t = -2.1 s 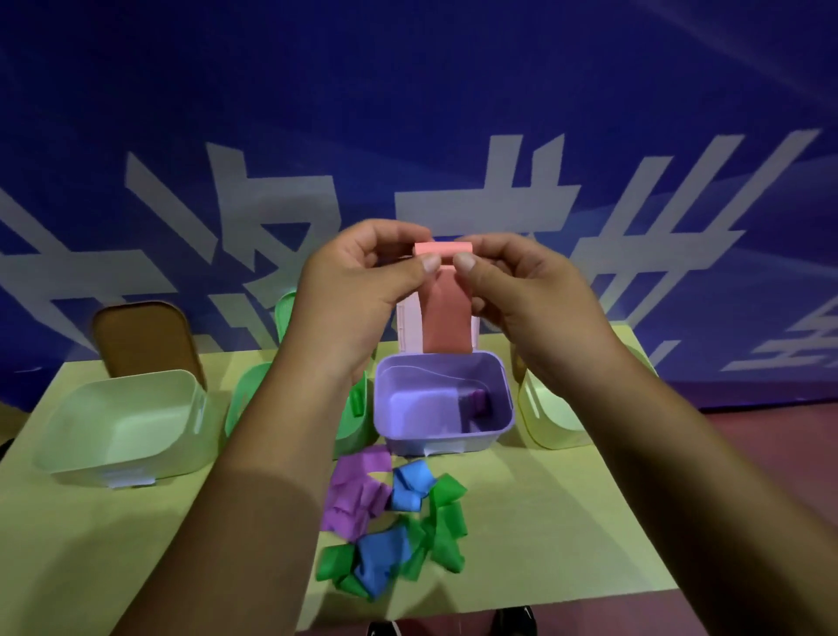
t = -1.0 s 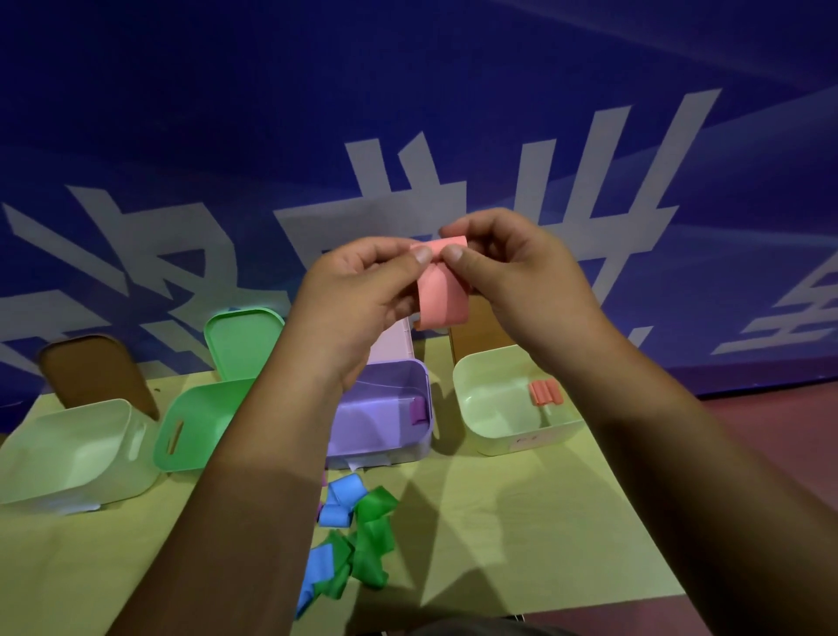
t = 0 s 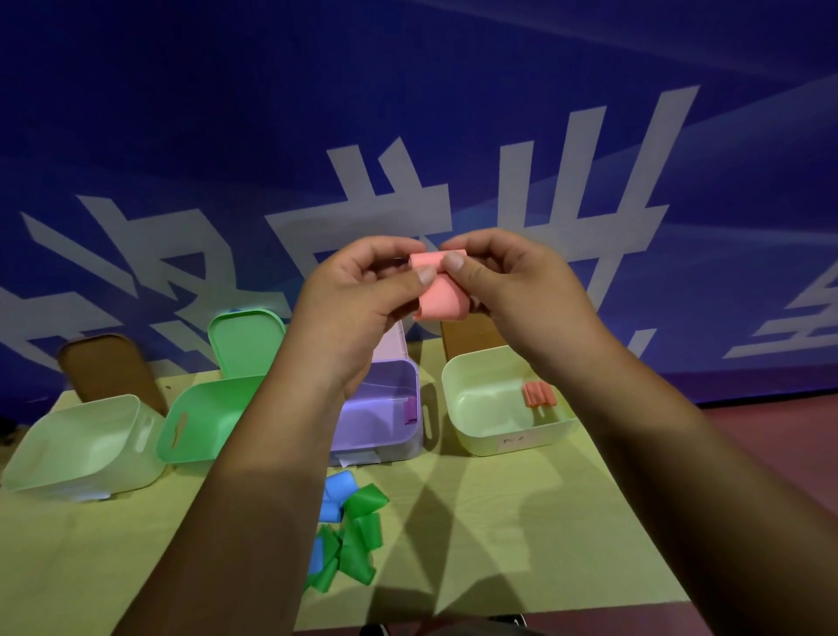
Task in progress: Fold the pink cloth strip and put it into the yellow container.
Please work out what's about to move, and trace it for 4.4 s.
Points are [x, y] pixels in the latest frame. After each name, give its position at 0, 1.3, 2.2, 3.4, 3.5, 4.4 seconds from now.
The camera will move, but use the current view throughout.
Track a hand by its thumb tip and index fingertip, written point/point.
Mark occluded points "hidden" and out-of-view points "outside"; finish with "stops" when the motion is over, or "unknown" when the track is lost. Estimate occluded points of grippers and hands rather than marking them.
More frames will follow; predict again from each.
pink cloth strip: [440, 283] [405, 296] [472, 327] [512, 395] [514, 401] [520, 395]
left hand: [424, 277]/[420, 254] [391, 313]/[389, 266] [465, 330]/[463, 312] [516, 394]/[507, 393] [520, 396]/[505, 400] [517, 390]/[509, 392]
right hand: [456, 257]/[448, 244] [417, 315]/[410, 294] [458, 351]/[477, 334] [568, 381]/[561, 375] stops

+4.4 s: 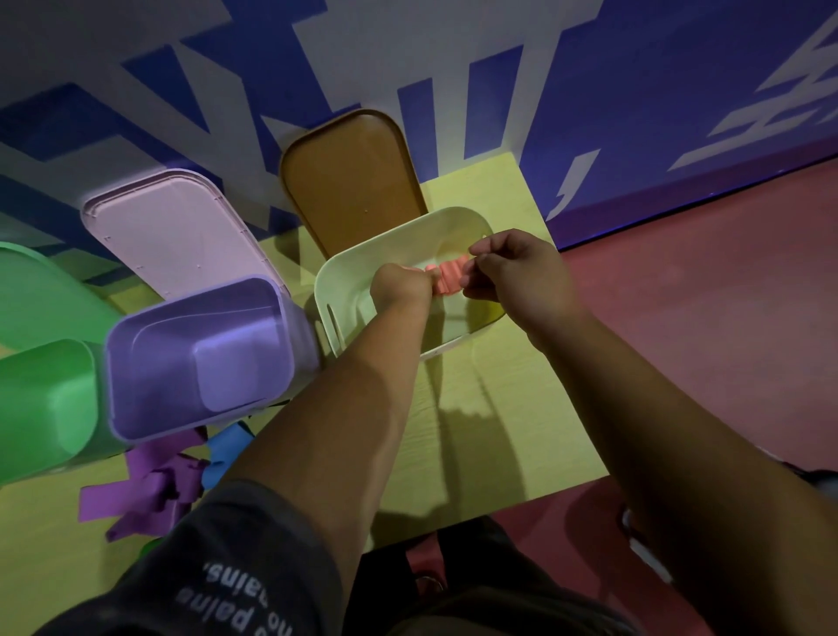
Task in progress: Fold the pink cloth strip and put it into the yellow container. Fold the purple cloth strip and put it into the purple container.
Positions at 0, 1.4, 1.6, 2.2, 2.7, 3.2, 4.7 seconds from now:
purple cloth strip: [131, 496] [131, 496] [125, 495] [156, 484] [47, 485] outside [2, 459]
left hand: [430, 275]/[421, 279] [167, 515]/[158, 528] [163, 531]/[147, 493] [100, 514]/[111, 515] outside outside outside
right hand: [489, 265]/[476, 260] [213, 500]/[210, 488] [189, 538]/[190, 507] [144, 531]/[133, 494] outside outside outside

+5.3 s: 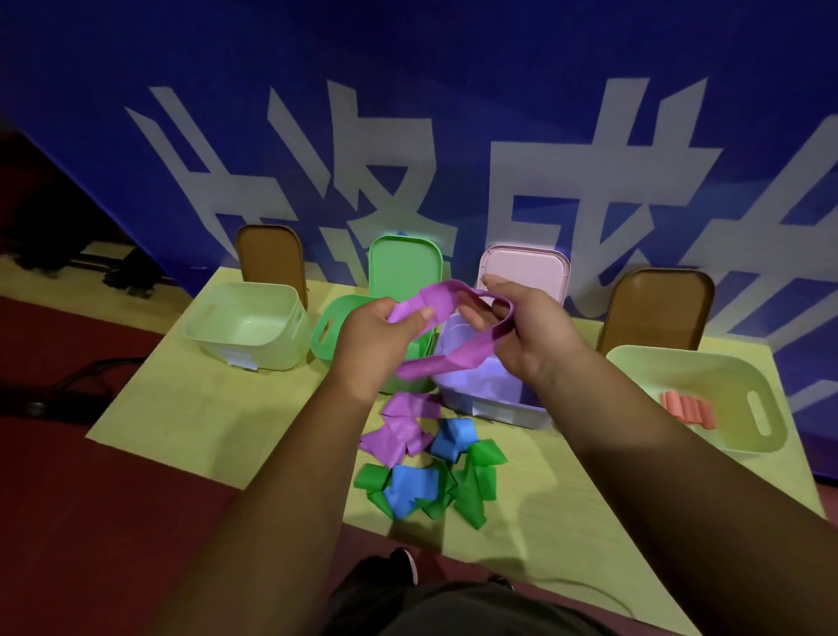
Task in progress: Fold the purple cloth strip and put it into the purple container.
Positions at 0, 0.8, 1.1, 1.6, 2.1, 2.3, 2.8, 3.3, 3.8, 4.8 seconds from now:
purple cloth strip: [456, 325] [459, 299] [479, 288] [509, 291] [534, 312] [547, 313] [578, 327] [555, 295] [526, 260] [500, 263]
left hand: [433, 303]/[407, 331] [436, 318]/[419, 303] [451, 295]/[464, 278] [457, 254]/[469, 247] [496, 314]/[504, 324] [501, 322]/[510, 324] [513, 303]/[523, 294] [527, 215]/[550, 198] [530, 187]/[558, 168] [498, 192]/[511, 184]
right hand: [482, 289]/[474, 285] [479, 244]/[476, 241] [489, 225]/[486, 221] [533, 237]/[531, 224] [555, 251]/[549, 230] [562, 249]/[557, 229] [602, 248]/[592, 236] [558, 269]/[571, 282] [542, 219]/[538, 226] [534, 195]/[526, 195]

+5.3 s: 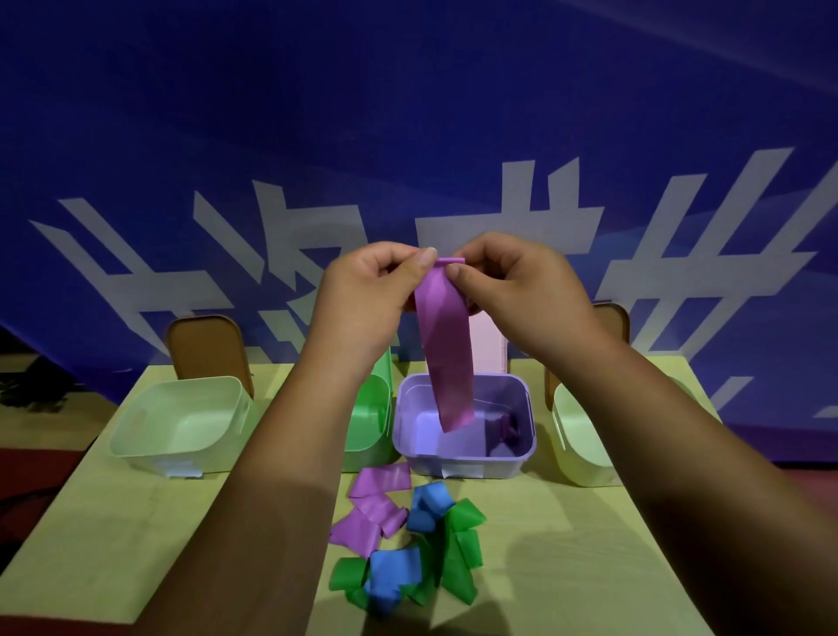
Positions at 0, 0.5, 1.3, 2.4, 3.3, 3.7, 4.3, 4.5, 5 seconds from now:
purple cloth strip: [446, 340] [449, 349] [451, 354] [453, 368] [455, 353] [451, 357] [450, 351] [449, 350] [431, 342]
left hand: [427, 252]/[436, 259] [431, 245]/[439, 259] [439, 252]/[444, 266] [436, 301]/[433, 273] [440, 290]/[430, 267] [429, 273]/[430, 271] [428, 282]/[430, 281] [423, 287]/[425, 279] [412, 292]/[418, 272]
right hand: [457, 267]/[451, 270] [458, 258]/[458, 274] [459, 268]/[462, 283] [466, 302]/[461, 291] [459, 273]/[460, 289] [462, 262]/[452, 285] [455, 267]/[458, 290] [451, 269]/[451, 287] [443, 275]/[437, 277]

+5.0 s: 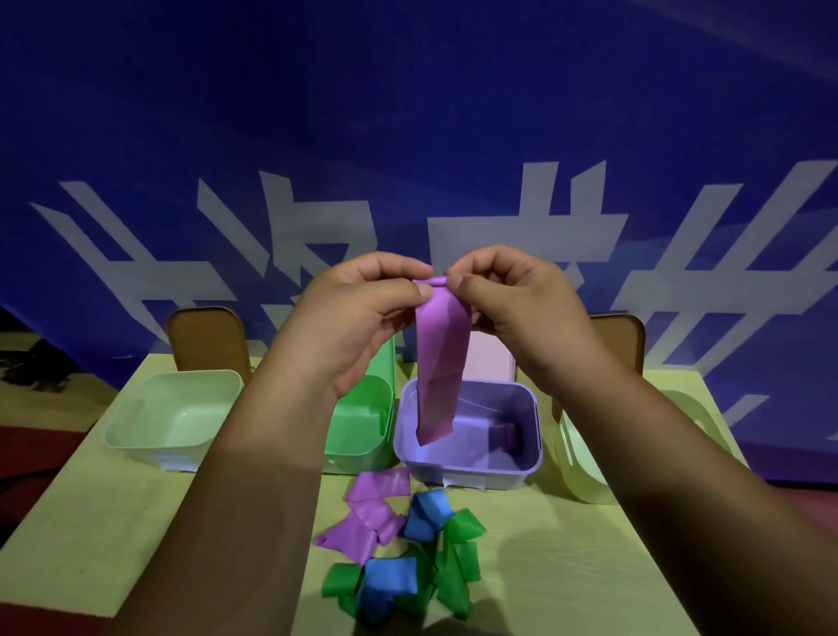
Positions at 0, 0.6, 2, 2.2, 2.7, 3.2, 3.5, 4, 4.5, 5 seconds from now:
purple cloth strip: [441, 354] [435, 373] [436, 362] [437, 370] [442, 354] [440, 366] [432, 379] [441, 368] [428, 359] [454, 343]
left hand: [423, 299]/[431, 279] [430, 299]/[427, 274] [412, 290]/[408, 263] [416, 281]/[413, 268] [422, 297]/[424, 273] [420, 304]/[419, 283] [423, 317]/[423, 290] [425, 315]/[420, 291] [415, 303]/[411, 278] [446, 291]/[428, 261]
right hand: [457, 282]/[451, 284] [453, 292]/[453, 287] [443, 279]/[434, 279] [445, 276]/[440, 275] [449, 284]/[438, 279] [442, 292]/[430, 288] [446, 312]/[439, 298] [448, 309]/[444, 301] [454, 291]/[440, 291] [467, 263]/[455, 262]

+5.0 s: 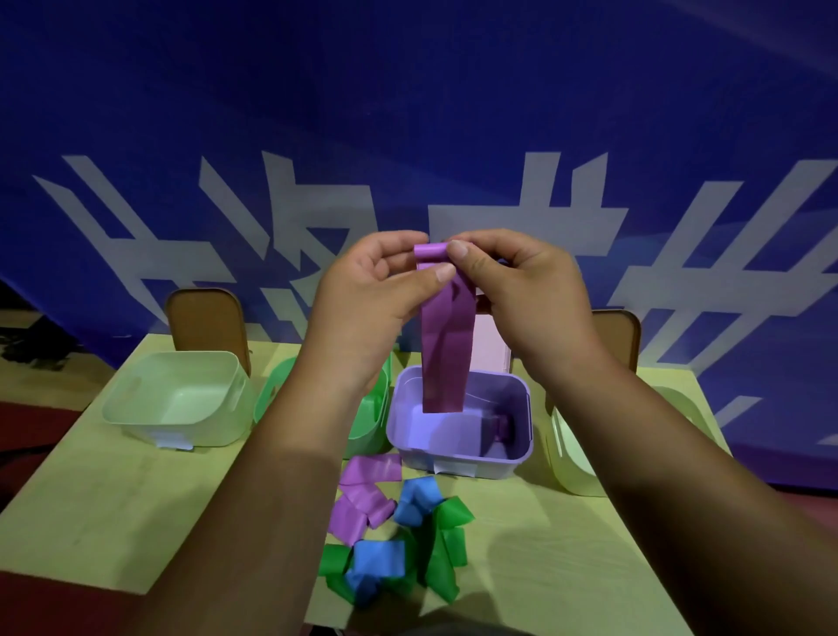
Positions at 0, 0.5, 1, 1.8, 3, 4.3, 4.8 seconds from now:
purple cloth strip: [446, 327] [452, 324] [454, 340] [454, 337] [458, 338] [411, 370] [412, 357]
left hand: [441, 275]/[424, 244] [449, 276]/[448, 246] [450, 292]/[452, 260] [448, 287]/[447, 275] [443, 296]/[442, 268] [395, 326]/[393, 300] [395, 312]/[394, 296]
right hand: [462, 247]/[451, 247] [481, 255]/[469, 249] [476, 281]/[474, 270] [472, 288]/[476, 279] [478, 279]/[472, 266] [425, 314]/[420, 301] [430, 314]/[420, 286]

